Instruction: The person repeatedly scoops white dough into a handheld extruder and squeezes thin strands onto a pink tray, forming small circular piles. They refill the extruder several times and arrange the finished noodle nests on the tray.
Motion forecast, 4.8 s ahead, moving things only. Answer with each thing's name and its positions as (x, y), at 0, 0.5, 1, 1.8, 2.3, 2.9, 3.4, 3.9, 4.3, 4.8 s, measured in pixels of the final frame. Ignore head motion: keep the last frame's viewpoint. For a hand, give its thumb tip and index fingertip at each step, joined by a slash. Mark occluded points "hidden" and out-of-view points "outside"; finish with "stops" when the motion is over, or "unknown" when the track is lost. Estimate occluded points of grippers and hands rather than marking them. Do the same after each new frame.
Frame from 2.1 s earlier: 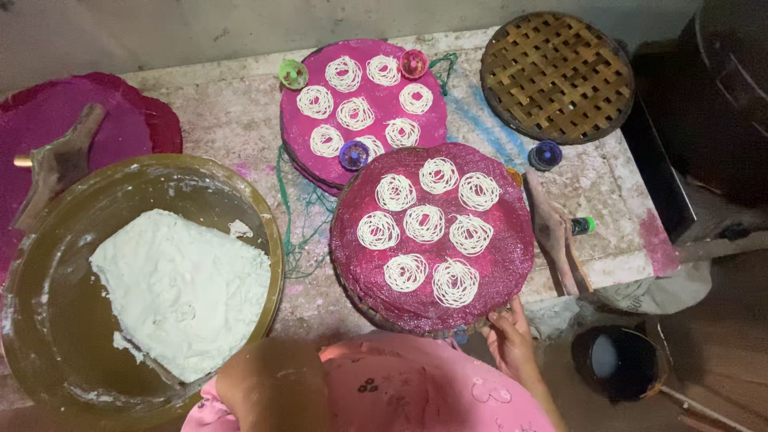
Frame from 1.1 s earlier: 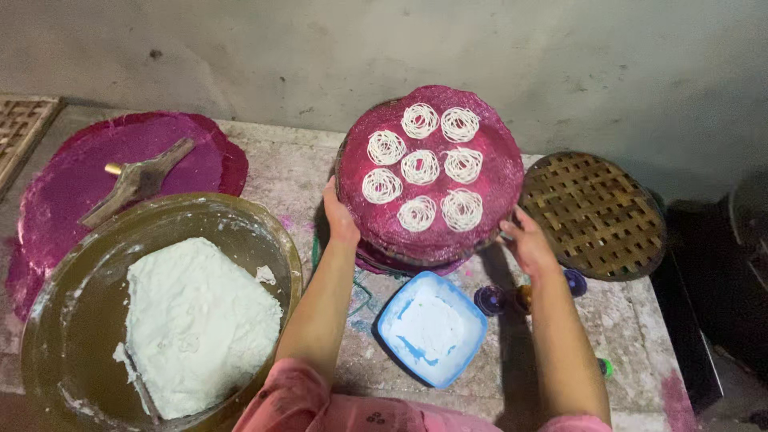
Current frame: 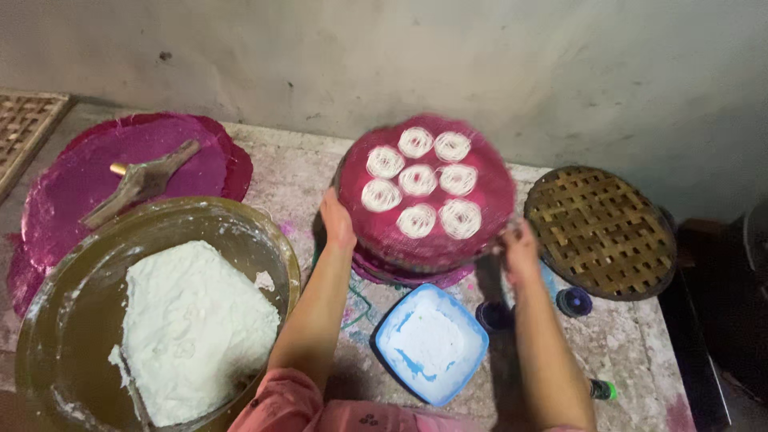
dark pink lined tray of noodle nests: (426, 192) (469, 187) (477, 205) (568, 283) (588, 272) (578, 270) stops
bright violet spacer cup: hidden (391, 246) (385, 242) (377, 252) (388, 256) (399, 309) (336, 308) (327, 302) (312, 312) (359, 304)
misshapen white noodle nest: (402, 249) (402, 249) (402, 249) (402, 249) (402, 249) (402, 249) (396, 244) (393, 250) (373, 222) hidden
left hand: (327, 174)/(344, 166) (398, 265)/(384, 223) (399, 253)/(387, 222) (387, 265)/(376, 230) (378, 260)/(390, 243) (395, 337)/(398, 286) (344, 332)/(334, 285) (338, 325)/(325, 279) (330, 338)/(316, 291) (360, 318)/(354, 284)
right hand: (497, 220)/(502, 202) (546, 242)/(556, 224) (549, 268)/(555, 245) (622, 384)/(632, 363) (635, 342)/(644, 327) (436, 317)/(423, 293) (410, 232)/(403, 226) (403, 245)/(405, 237) (385, 237)/(386, 221) (296, 359)/(270, 343)

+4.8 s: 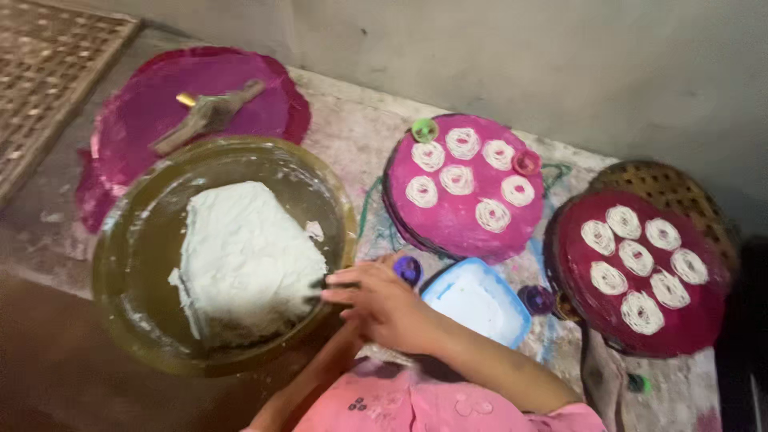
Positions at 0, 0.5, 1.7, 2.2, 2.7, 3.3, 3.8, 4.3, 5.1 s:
dark pink lined tray of noodle nests: (636, 271) (638, 278) (509, 173) (470, 178) stops
bright violet spacer cup: (407, 270) (443, 235) hidden hidden hidden hidden hidden hidden hidden
indigo spacer cup: (536, 299) (536, 299) (536, 299) (536, 299) (536, 299) (538, 304) (493, 244) (456, 190) (413, 131)
dark plum spacer cup: hidden hidden hidden hidden hidden hidden (475, 249) (454, 237) (454, 237)
left hand: (406, 283)/(404, 249) (451, 252)/(444, 217) (419, 202)/(419, 183) (406, 213)/(392, 190) (413, 222)/(398, 202) (388, 264)/(382, 241) (402, 270)/(400, 252) (393, 266)/(390, 249) (391, 275)/(390, 260)
right hand: (351, 313)/(329, 293) (656, 361)/(668, 353) (567, 240)/(576, 220) (522, 215)/(525, 205) (529, 220)/(540, 205) (529, 321)/(526, 287) (470, 266)/(489, 228) (435, 211)/(453, 174) (535, 210)/(536, 196)

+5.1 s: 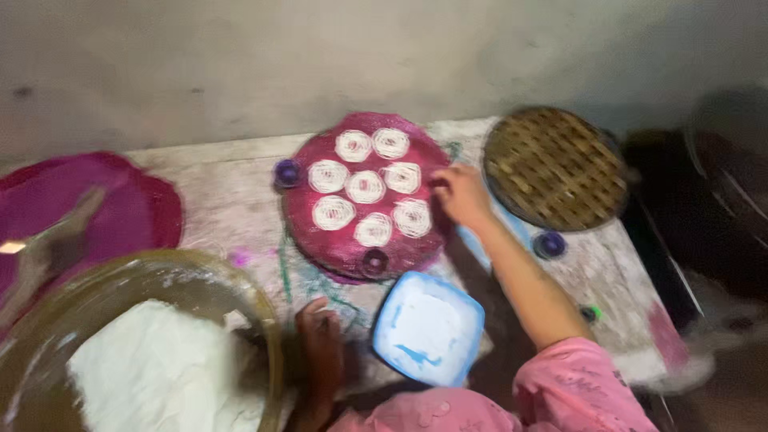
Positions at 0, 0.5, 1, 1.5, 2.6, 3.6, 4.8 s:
orange spacer cup: (506, 268) (505, 269) (484, 243) (457, 167) (414, 122) stops
round woven bamboo tray: (556, 168) (556, 168) (556, 168) (556, 168) (551, 162) (577, 194) (476, 285)
left hand: (333, 317)/(325, 302) (352, 315)/(345, 298) (327, 321)/(321, 305) (339, 310)/(333, 295) (347, 308)/(344, 299) (377, 316)/(371, 299) (143, 416)/(172, 385)
right hand: (439, 194)/(435, 180) (507, 259)/(510, 254) (486, 241)/(487, 226) (463, 164)/(466, 157) (578, 194)/(609, 188) (627, 282)/(628, 259) (523, 296)/(527, 284)

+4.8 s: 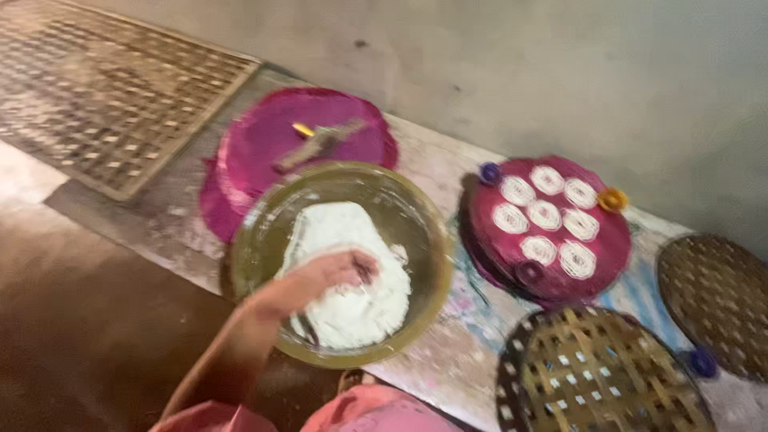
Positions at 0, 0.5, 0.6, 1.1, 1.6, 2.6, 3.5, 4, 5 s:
round woven bamboo tray: (600, 378) (591, 359) (589, 355) (578, 333) outside outside (616, 430) outside hidden
round purple mesh liner: (300, 138) (310, 141) (311, 139) (280, 67) (574, 202) (582, 410) (600, 333) stops
wooden noodle extruder with green nozzle: (649, 430) (649, 430) (649, 430) (649, 430) (649, 430) (649, 430) outside outside (330, 276)
left hand: (357, 277)/(374, 272) (265, 150)/(231, 143) (267, 146)/(239, 141) (257, 8)/(258, 16) (605, 199)/(629, 156) (526, 370)/(517, 331) (528, 401)/(512, 355) (557, 430)/(559, 368) (277, 287)/(303, 278)

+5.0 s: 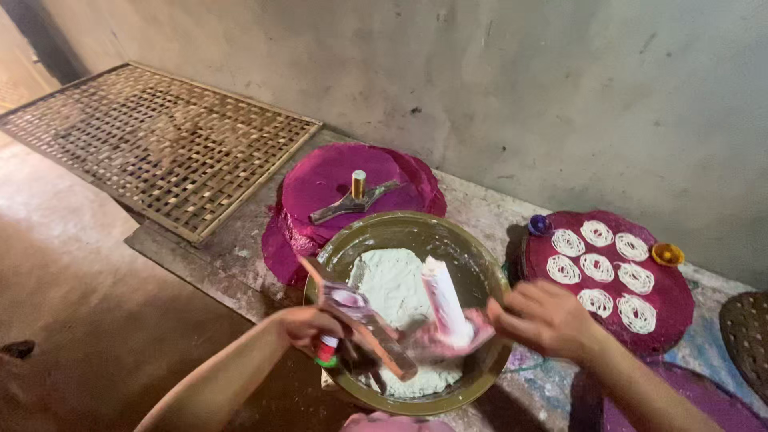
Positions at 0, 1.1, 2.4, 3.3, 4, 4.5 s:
wooden noodle extruder with green nozzle: (378, 324) (324, 283) (334, 275) (362, 294) (374, 292) (376, 289)
flat dough scooping knife: (362, 367) (362, 367) (415, 323) (407, 289) (388, 296) (387, 287)
left hand: (347, 332)/(370, 324) (344, 289)/(325, 267) (353, 284)/(342, 265) (380, 304)/(370, 267) (386, 309)/(379, 263) (386, 301)/(376, 256)
right hand: (498, 323)/(492, 310) (398, 313)/(392, 299) (430, 330)/(429, 329) (465, 304)/(447, 288) (424, 313)/(408, 293) (426, 302)/(411, 285)

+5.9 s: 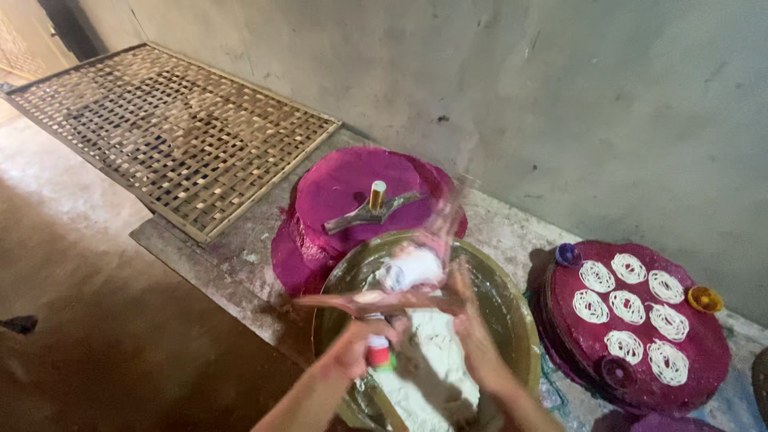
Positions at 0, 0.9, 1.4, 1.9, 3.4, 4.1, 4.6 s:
wooden noodle extruder with green nozzle: (394, 298) (412, 370) outside outside outside outside outside
left hand: (390, 319)/(402, 308) (414, 397)/(425, 374) outside/(493, 423) outside outside (632, 416)/outside outside
right hand: (443, 321)/(444, 277) (450, 431)/(439, 349) outside outside outside outside outside

